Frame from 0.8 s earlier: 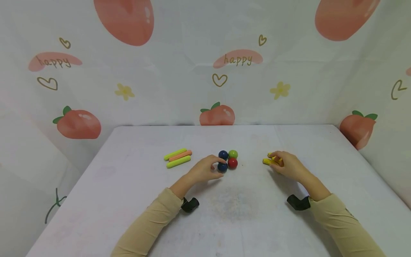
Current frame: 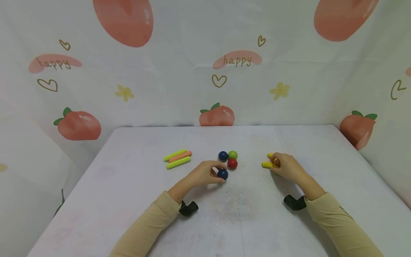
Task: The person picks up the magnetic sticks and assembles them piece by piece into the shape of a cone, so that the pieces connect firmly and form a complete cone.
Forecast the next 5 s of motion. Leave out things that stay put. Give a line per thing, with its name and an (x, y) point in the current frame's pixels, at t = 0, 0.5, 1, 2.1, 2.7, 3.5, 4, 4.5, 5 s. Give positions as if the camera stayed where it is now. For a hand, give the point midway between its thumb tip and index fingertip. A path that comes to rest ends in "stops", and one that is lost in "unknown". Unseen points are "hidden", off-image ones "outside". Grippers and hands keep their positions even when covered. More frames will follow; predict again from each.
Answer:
dark blue magnetic ball: (223, 174) (225, 179) (227, 183) (232, 180) (238, 181) (239, 186) (235, 187) (238, 189) (241, 191)
curved yellow magnetic stick: (270, 166) (255, 172) (243, 180) (238, 199) (229, 198) (226, 195) (222, 194) (224, 196) (227, 199)
curved yellow magnetic stick: hidden (281, 164) (281, 164) (281, 164) (281, 164) (281, 164) (279, 162) (266, 169) (253, 173)
left hand: (224, 177) (226, 182) (228, 185) (231, 179) (229, 187) (220, 196) (215, 194) (217, 197) (221, 200)
right hand: (270, 167) (254, 174) (243, 182) (234, 186) (236, 185) (254, 176) (279, 165) (265, 173) (250, 174)

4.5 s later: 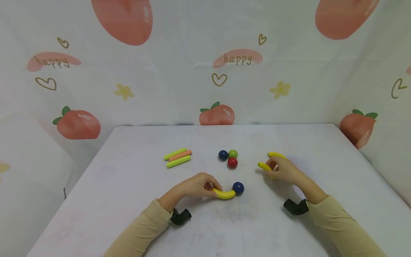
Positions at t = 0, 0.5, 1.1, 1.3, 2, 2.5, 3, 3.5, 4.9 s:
dark blue magnetic ball: (238, 188) (242, 191) (243, 192) (244, 192) (249, 192) (252, 189) stops
curved yellow magnetic stick: (224, 196) (227, 198) (229, 200) (230, 201) (239, 205) (248, 206) (256, 205) stops
curved yellow magnetic stick: (266, 168) (254, 172) (249, 175) (248, 176) (245, 175) stops
red magnetic ball: (232, 163) (232, 163) (232, 163) (232, 163) (232, 163) (232, 163) (232, 163) (232, 162) (228, 181)
left hand: (218, 196) (221, 199) (222, 201) (224, 202) (233, 209) (234, 196) (228, 166) (233, 164) (225, 180)
right hand: (266, 172) (251, 173) (245, 175) (245, 175) (240, 178) stops

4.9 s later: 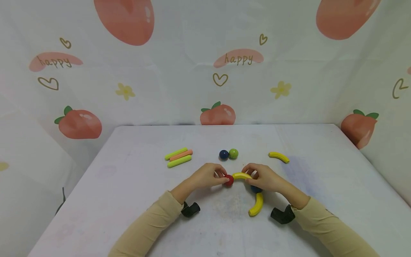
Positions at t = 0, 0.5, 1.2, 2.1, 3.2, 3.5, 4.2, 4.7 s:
dark blue magnetic ball: (256, 188) (256, 189) (250, 201) (245, 198) (237, 202) (232, 196) (229, 194) (229, 197)
curved yellow magnetic stick: (258, 206) (259, 206) (239, 216) (231, 205) (223, 195) (219, 186) stops
curved yellow magnetic stick: (244, 176) (244, 176) (246, 184) (249, 183) (250, 192) (247, 192) stops
red magnetic ball: (229, 181) (229, 181) (230, 178) (238, 171) (246, 177) (248, 176) (249, 177) (250, 180)
left hand: (226, 180) (227, 182) (230, 179) (225, 204) (220, 189) (218, 179) stops
right hand: (243, 179) (243, 179) (240, 183) (243, 179) (250, 191) (257, 181) (278, 155) (274, 158)

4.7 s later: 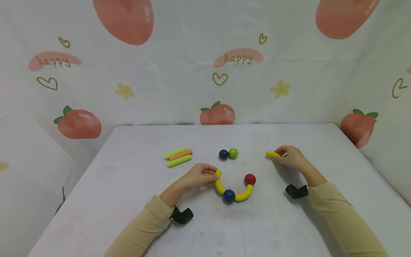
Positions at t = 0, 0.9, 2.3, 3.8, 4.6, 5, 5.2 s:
dark blue magnetic ball: (229, 196) (231, 199) (242, 207) (249, 208) stops
curved yellow magnetic stick: (218, 183) (220, 187) (227, 200) (230, 205) stops
curved yellow magnetic stick: (246, 194) (248, 198) (255, 198) (258, 195) stops
curved yellow magnetic stick: (276, 155) (256, 164) (242, 168) (239, 169) stops
dark blue magnetic ball: (223, 154) (223, 154) (223, 154) (224, 154) (219, 159) (218, 163) (218, 167)
left hand: (217, 176) (219, 179) (224, 193) (222, 155) (221, 160) (219, 164) (218, 168)
right hand: (274, 157) (253, 165) (244, 172) stops

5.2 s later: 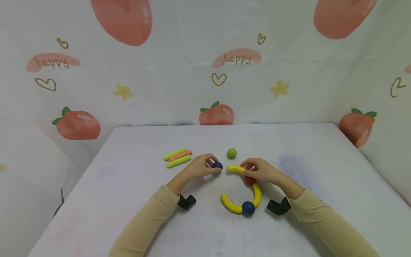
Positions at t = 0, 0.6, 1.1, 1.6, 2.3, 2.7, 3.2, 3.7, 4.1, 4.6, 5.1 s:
dark blue magnetic ball: (248, 208) (248, 208) (249, 209) (250, 210) (249, 207) (246, 202) (242, 199) hidden hidden hidden (244, 198)
curved yellow magnetic stick: (229, 206) (229, 206) (231, 207) (231, 207) (231, 207) (230, 204) (228, 201) (225, 193) stops
curved yellow magnetic stick: (258, 195) (258, 195) (258, 196) (258, 196) (256, 195) (254, 188) (252, 180) stops
red magnetic ball: (250, 180) (250, 180) (249, 181) (248, 181) (246, 178) (244, 176) (244, 175) (244, 171) stops
dark blue magnetic ball: (217, 167) (222, 173) (222, 174) (221, 176) (218, 177) (217, 176) (217, 175) (218, 177) stops
left hand: (217, 168) (221, 174) (221, 175) (223, 176) (222, 175) (221, 173) (220, 173) (220, 175) stops
right hand: (240, 172) (239, 172) (239, 172) (238, 173) (237, 182) (234, 208) (230, 206) (228, 200) (227, 199) (228, 198) (233, 190)

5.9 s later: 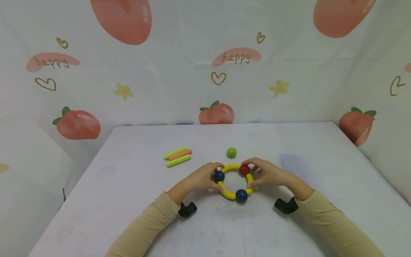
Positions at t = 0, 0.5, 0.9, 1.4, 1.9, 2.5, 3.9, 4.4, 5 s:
dark blue magnetic ball: (241, 196) (235, 191) stops
curved yellow magnetic stick: (225, 192) (221, 184) stops
straight lime magnetic stick: (179, 161) (179, 161) (179, 161) (179, 161) (181, 160) (183, 162) (212, 158) (217, 157) (219, 157)
left hand: (223, 179) (217, 171) (203, 161) (188, 157) (180, 160) (180, 163) (211, 157) (216, 156) (217, 158)

